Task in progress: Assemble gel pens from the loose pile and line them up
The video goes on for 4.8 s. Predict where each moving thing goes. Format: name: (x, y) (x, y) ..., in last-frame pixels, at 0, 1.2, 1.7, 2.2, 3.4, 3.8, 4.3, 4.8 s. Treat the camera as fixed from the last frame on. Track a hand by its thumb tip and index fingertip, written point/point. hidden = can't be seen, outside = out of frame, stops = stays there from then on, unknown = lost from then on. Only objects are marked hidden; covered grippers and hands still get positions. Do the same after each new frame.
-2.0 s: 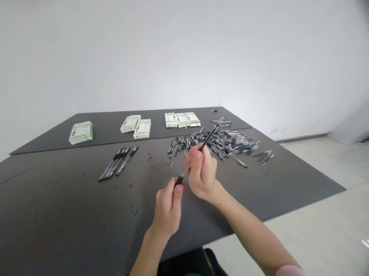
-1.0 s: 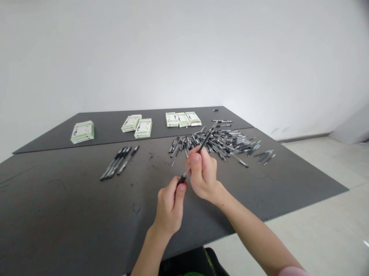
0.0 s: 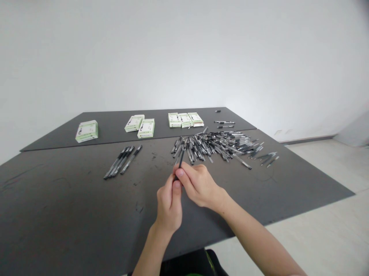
gel pen with black grip: (176, 179) (174, 178) (179, 177) (178, 179) (188, 189) stops
black ink refill: (180, 163) (176, 171) hidden hidden hidden hidden hidden hidden
left hand: (177, 182)/(181, 171) (176, 181)/(183, 182) (179, 182)/(184, 187) (178, 183)/(184, 188) (188, 191)/(192, 195) (188, 191)/(192, 196) (189, 191)/(191, 196) (189, 190)/(191, 198)
right hand: (177, 173)/(176, 179) (175, 177)/(170, 170) (182, 167)/(176, 170) (181, 170)/(176, 174) (194, 140)/(194, 137) (192, 143)/(191, 140) stops

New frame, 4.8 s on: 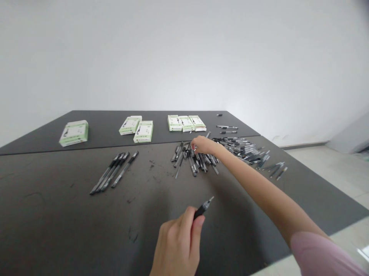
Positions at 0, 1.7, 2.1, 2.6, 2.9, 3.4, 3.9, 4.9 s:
gel pen with black grip: (198, 213) (199, 213) (197, 211) (189, 206) (192, 204) (194, 201) (201, 208) (202, 210)
silver cone pen tip: hidden (193, 149) (196, 147) (212, 194) (213, 194) (212, 194) (214, 201) (217, 204)
left hand: (199, 216)/(200, 226) (198, 216)/(201, 225) (198, 215)/(200, 223) (189, 212)/(189, 214) (190, 211)/(189, 206) (192, 208)/(191, 200) (197, 215)/(198, 207) (199, 216)/(198, 210)
right hand: (194, 152)/(194, 148) (192, 153)/(191, 149) (198, 150)/(197, 148) (216, 202)/(213, 197) (214, 196)/(213, 192) (215, 195)/(212, 195) (215, 199)/(215, 205) (219, 202)/(218, 208)

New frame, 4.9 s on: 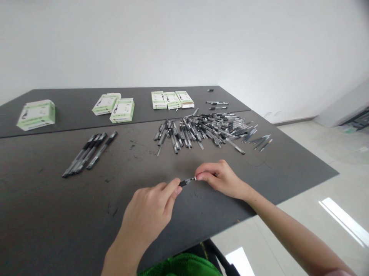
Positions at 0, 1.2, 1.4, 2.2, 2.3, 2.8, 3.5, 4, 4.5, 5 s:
gel pen with black grip: (181, 184) (182, 182) (183, 183) (184, 185) (184, 182) (184, 183) (184, 184) (185, 184) (184, 185) (165, 176)
silver cone pen tip: (195, 178) (195, 176) (195, 177) (192, 181) (194, 178) (196, 177) (192, 180) (197, 179) (192, 182) (176, 167)
left hand: (177, 190)/(178, 185) (179, 189)/(180, 181) (179, 189)/(180, 181) (179, 190)/(180, 184) (179, 190)/(181, 183) (180, 188)/(182, 182) (180, 190)/(182, 185) (182, 189)/(185, 184) (178, 191)/(180, 187) (165, 182)/(168, 177)
right hand: (197, 176)/(197, 181) (197, 181)/(192, 173) (197, 180)/(190, 176) (191, 176)/(199, 188) (197, 172)/(198, 184) (198, 179)/(192, 178) (192, 178)/(198, 188) (200, 180)/(194, 182) (194, 182)/(201, 190) (197, 140)/(197, 146)

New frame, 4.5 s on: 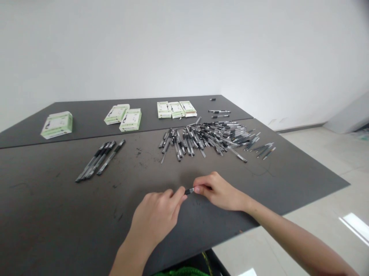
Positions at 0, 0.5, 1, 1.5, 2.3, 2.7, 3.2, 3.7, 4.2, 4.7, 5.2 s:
gel pen with black grip: (186, 192) (169, 183) (157, 183) (168, 189) (169, 192) (166, 190) (163, 185) (151, 184) stops
silver cone pen tip: (194, 189) (179, 174) (167, 173) (177, 185) (179, 189) (174, 188) (174, 180) (164, 176) stops
clear pen cap with black clip: hidden hidden hidden hidden hidden hidden hidden hidden hidden (169, 141) (189, 174)
left hand: (181, 198)/(183, 194) (168, 188)/(171, 184) (154, 189)/(161, 186) (166, 195)/(171, 196) (164, 198)/(166, 191) (159, 196)/(161, 190) (155, 192)/(158, 185) (148, 190)/(150, 186) (147, 191)/(150, 188) (147, 191)/(149, 188) (149, 190)/(153, 184)
right hand: (196, 190)/(203, 197) (199, 148)/(199, 154) (166, 142)/(166, 144) (177, 185)/(174, 187) (182, 189)/(181, 197) (176, 188)/(180, 197) (172, 169)/(179, 183) (171, 145)/(174, 142) (167, 146)/(169, 141) (169, 143)/(170, 142) (193, 180)/(188, 176)

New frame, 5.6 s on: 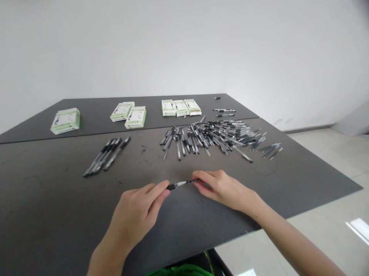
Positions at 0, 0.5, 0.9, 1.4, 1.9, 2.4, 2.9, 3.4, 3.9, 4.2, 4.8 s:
gel pen with black grip: (170, 187) (174, 189) (174, 190) (175, 190) (176, 192) (182, 192) (193, 198) (194, 196) (153, 180) (147, 175) (127, 154)
clear pen cap with black clip: (193, 181) (191, 183) (190, 185) (194, 187) (188, 189) (196, 189) (203, 197) (204, 195) (150, 158) (151, 151) (130, 143)
left hand: (165, 192)/(168, 184) (168, 194)/(172, 187) (168, 194)/(172, 188) (170, 194)/(172, 188) (171, 196)/(173, 191) (178, 197)/(180, 191) (188, 203)/(190, 196) (190, 200)/(192, 194) (152, 178)/(162, 186) (140, 178)/(141, 164) (153, 214)/(150, 193)
right hand: (197, 186)/(192, 182) (196, 188)/(192, 184) (195, 191)/(191, 188) (193, 192)/(188, 189) (193, 191)/(188, 192) (231, 162)/(199, 147) (214, 169)/(191, 153) (219, 164)/(193, 148) (165, 219)/(170, 194) (143, 196)/(149, 206) (121, 158)/(129, 167)

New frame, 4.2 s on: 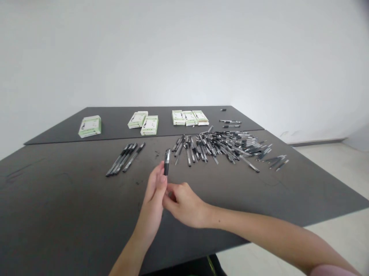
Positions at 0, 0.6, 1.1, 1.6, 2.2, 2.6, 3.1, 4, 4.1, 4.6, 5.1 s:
gel pen with black grip: (165, 176) (144, 157) (137, 157) (132, 158) stops
clear pen cap with black clip: (168, 156) (146, 147) (139, 148) stops
clear pen barrel with black grip: (188, 153) (188, 153) (188, 153) (188, 153) (188, 153) (188, 153) (188, 155) (195, 183) (195, 201) (183, 202) (177, 204)
left hand: (161, 177)/(160, 166) (170, 211)/(168, 191) (168, 208)/(168, 192) (159, 206)/(163, 193) (160, 204)/(163, 195) (171, 206)/(172, 193) (178, 208)/(183, 203) (168, 187)/(171, 178) (182, 186)/(184, 177) (185, 192)/(191, 189) (179, 193)/(183, 191)
right hand: (162, 194)/(167, 203) (139, 161)/(145, 170) (131, 163)/(137, 161) (124, 166)/(130, 164) (122, 157)/(132, 163) (182, 130)/(185, 138) (187, 151)/(188, 147) (194, 182)/(196, 187) (194, 203)/(197, 207) (194, 194)/(196, 198) (171, 158)/(178, 158)

